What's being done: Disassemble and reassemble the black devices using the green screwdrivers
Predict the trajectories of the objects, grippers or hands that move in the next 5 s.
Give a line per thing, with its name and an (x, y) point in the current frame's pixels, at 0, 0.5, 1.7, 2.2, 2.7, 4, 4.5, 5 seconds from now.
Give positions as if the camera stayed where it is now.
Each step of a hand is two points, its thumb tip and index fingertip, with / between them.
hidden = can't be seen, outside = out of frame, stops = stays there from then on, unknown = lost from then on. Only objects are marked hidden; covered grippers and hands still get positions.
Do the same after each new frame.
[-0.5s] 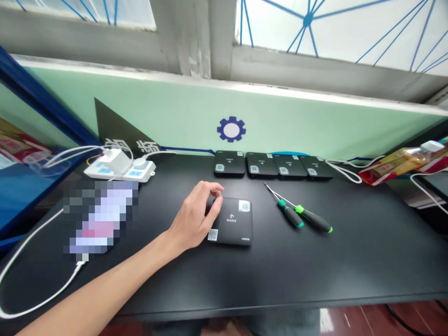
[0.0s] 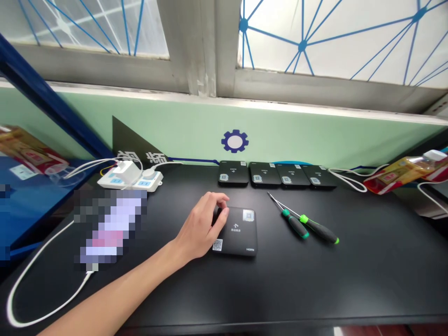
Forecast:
black square TV box: (236, 231) (236, 231) (240, 218) (245, 217) (237, 212) (236, 229) stops
large lime-green and black screwdriver: (309, 223) (309, 223) (309, 223) (309, 223) (309, 223) (298, 196) (254, 181) (258, 184)
left hand: (224, 209)/(227, 203) (231, 216)/(231, 205) (237, 217)/(234, 197) (226, 199)/(243, 204) (239, 217)/(239, 205) (233, 255)/(230, 210) (238, 263)/(245, 212) (236, 256)/(246, 212)

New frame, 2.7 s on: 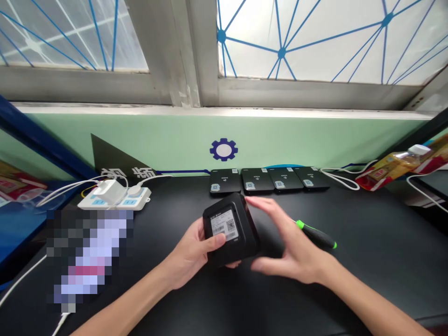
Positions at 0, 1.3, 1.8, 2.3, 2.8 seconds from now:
black square TV box: (230, 230) (232, 245) stops
large lime-green and black screwdriver: (307, 230) (288, 215) (243, 199) (247, 201) (253, 202)
left hand: (232, 236)/(233, 219) (231, 274)/(225, 224) (236, 283)/(240, 226) (234, 275)/(241, 226) (233, 274)/(241, 227)
right hand: (255, 257)/(255, 201) (276, 197)/(295, 207) (229, 188)/(252, 196) (237, 206)/(255, 204) (239, 203)/(256, 208)

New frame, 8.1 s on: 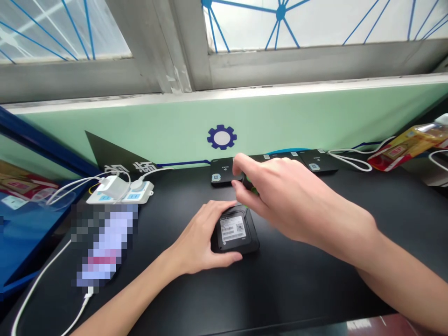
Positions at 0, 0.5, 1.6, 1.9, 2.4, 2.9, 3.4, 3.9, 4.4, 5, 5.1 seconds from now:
left hand: (238, 250)/(236, 204) (239, 259)/(239, 207) (239, 262)/(240, 211) (240, 261)/(241, 210) (240, 262)/(241, 209) (240, 261)/(242, 210) (241, 263)/(242, 211) (208, 211)/(206, 234) (209, 209)/(221, 204) (222, 213)/(224, 205) (222, 213)/(224, 205)
right hand: (240, 185)/(245, 188) (235, 192)/(248, 192) (236, 194)/(254, 193) (237, 193)/(255, 194) (239, 189)/(248, 190) (236, 192)/(251, 191) (247, 194)/(253, 192) (240, 192)/(253, 193) (240, 189)/(255, 192) (238, 189)/(260, 194) (241, 190)/(255, 193)

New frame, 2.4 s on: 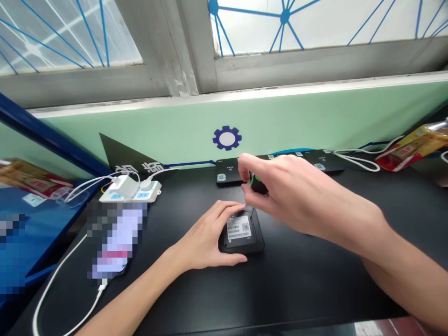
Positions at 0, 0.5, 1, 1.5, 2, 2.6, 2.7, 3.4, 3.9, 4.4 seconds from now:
left hand: (246, 260)/(246, 208) (245, 260)/(247, 209) (247, 261)/(247, 210) (215, 209)/(212, 232) (216, 208)/(227, 202) (228, 212)/(229, 204) (227, 212)/(230, 204) (227, 211)/(229, 204) (227, 211)/(230, 203) (228, 211)/(231, 209)
right hand: (245, 187)/(254, 188) (242, 190)/(257, 190) (253, 192)/(259, 190) (246, 190)/(258, 191) (247, 187)/(261, 190) (244, 187)/(265, 192) (247, 188)/(261, 191) (247, 191)/(262, 193) (250, 190)/(262, 192) (256, 191)/(269, 192)

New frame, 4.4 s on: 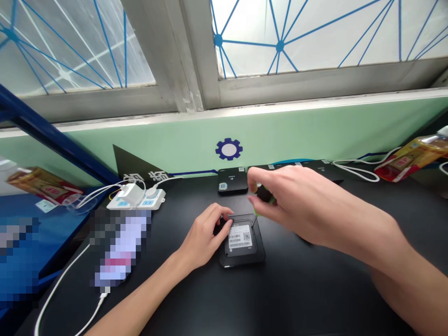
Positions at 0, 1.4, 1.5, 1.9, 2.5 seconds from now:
large lime-green and black screwdriver: (261, 198) (261, 197) (262, 197) (249, 198) (234, 202)
left hand: (229, 220)/(233, 218) (229, 221)/(233, 221) (229, 221)/(233, 221) (233, 224)/(233, 225) (207, 197)/(213, 205)
right hand: (255, 200)/(267, 201) (258, 195)/(269, 201) (260, 192)/(269, 196) (248, 194)/(253, 197) (229, 200)/(223, 184)

